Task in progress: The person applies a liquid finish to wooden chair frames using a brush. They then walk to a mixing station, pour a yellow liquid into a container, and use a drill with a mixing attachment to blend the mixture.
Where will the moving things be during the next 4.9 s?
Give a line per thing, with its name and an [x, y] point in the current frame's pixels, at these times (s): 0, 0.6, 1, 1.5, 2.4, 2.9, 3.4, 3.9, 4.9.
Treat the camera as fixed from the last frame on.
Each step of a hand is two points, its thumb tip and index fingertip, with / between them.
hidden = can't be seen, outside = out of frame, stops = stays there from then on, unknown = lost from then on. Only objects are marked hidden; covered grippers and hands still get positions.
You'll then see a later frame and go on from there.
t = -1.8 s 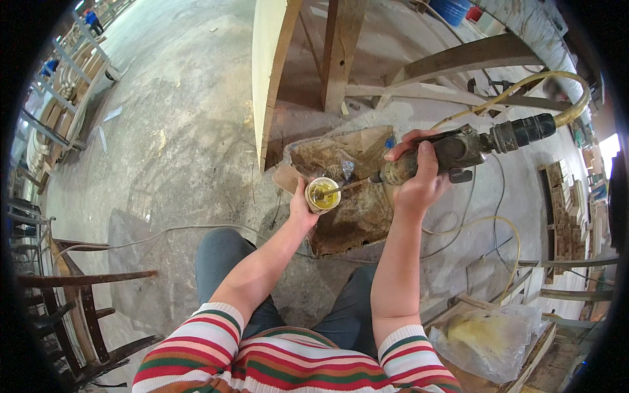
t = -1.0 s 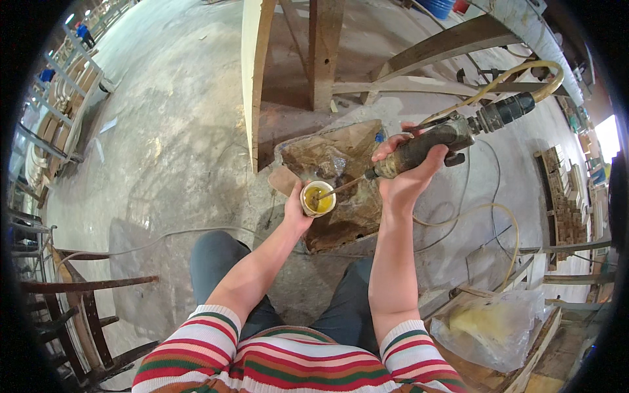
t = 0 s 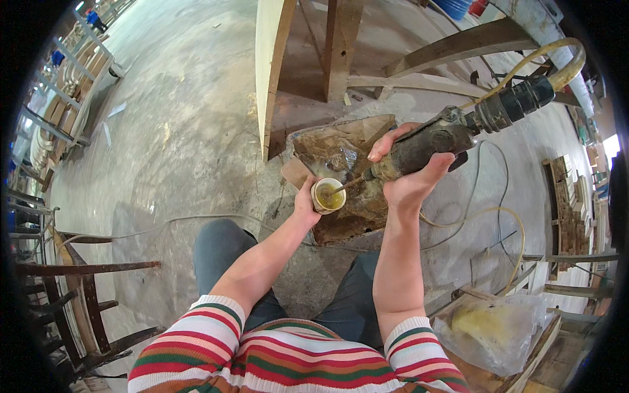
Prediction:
left hand: [309, 176]/[322, 177] [310, 178]/[326, 180] [314, 180]/[329, 183] stops
right hand: [460, 159]/[399, 132] [459, 155]/[400, 130] [463, 151]/[405, 128] [460, 147]/[409, 126] [461, 146]/[408, 128] [457, 144]/[408, 128] [460, 145]/[410, 128] [458, 144]/[408, 129] [460, 148]/[410, 129]

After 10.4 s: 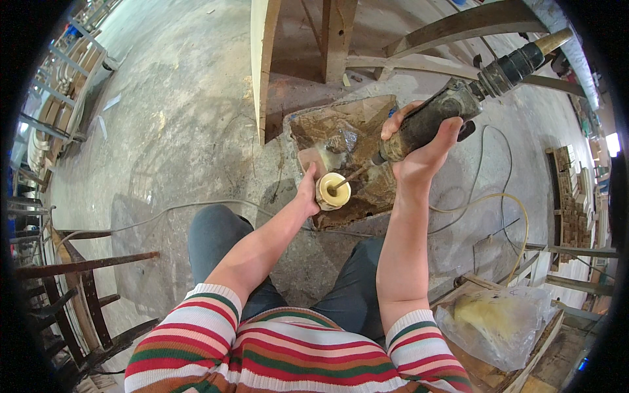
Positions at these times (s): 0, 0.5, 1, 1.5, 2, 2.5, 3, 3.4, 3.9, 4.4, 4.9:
pneumatic drill with mixing rod: [437, 118] [438, 117] [439, 118] [440, 119] [435, 123] [435, 124] [430, 125] [429, 124] [426, 124] [433, 124] [430, 118]

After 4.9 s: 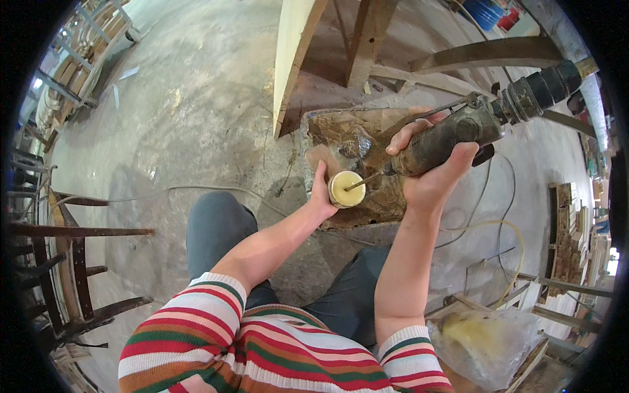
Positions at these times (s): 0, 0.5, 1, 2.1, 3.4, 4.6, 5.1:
right hand: [484, 151]/[426, 113] [492, 162]/[429, 126] [482, 156]/[429, 122] [487, 156]/[439, 122] [475, 158]/[429, 123] [479, 157]/[427, 120] [475, 160]/[427, 121]

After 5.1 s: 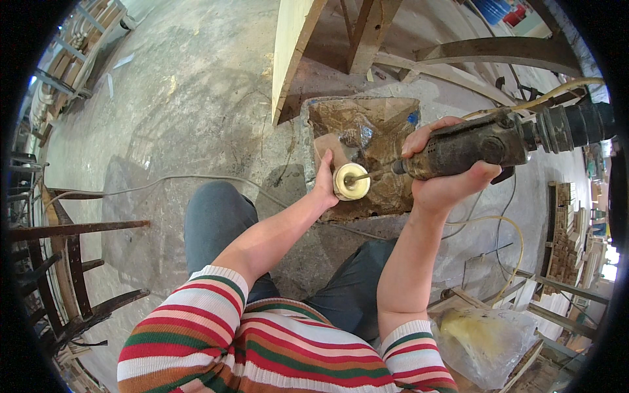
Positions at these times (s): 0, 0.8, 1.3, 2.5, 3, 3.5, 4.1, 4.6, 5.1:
pneumatic drill with mixing rod: [476, 145] [473, 145] [482, 148] [477, 141] [473, 140] [475, 140] [475, 142] [488, 152] [477, 153]
left hand: [328, 149]/[351, 161] [329, 149]/[352, 161] [332, 149]/[355, 161] [338, 154]/[348, 154] [339, 156]/[348, 155] [339, 155]/[348, 155] [338, 155]/[345, 155] [348, 159]/[360, 162] [338, 150]/[353, 161]
right hand: [494, 168]/[443, 119] [499, 170]/[437, 120] [506, 174]/[448, 123] [490, 168]/[433, 124] [481, 166]/[428, 122] [483, 168]/[427, 121] [485, 171]/[426, 121] [506, 184]/[452, 114] [509, 186]/[438, 127]

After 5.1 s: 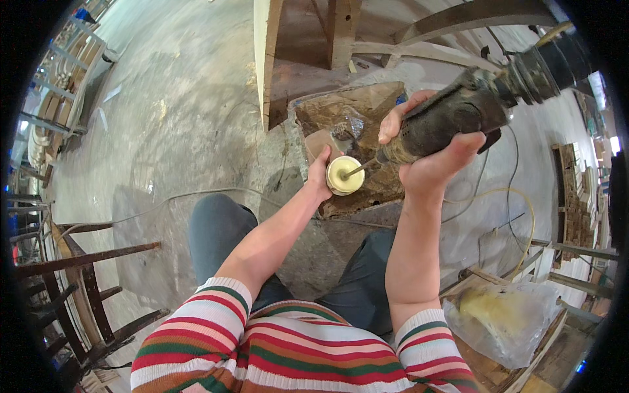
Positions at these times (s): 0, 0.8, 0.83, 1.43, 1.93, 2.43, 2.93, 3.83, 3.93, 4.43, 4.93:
right hand: [492, 145]/[410, 100] [498, 143]/[418, 97] [498, 143]/[417, 98] [501, 148]/[418, 100] [495, 143]/[415, 99] [494, 149]/[407, 98] [499, 153]/[412, 97] [497, 152]/[415, 97] [498, 153]/[416, 99] [485, 150]/[402, 100] [483, 155]/[401, 101]

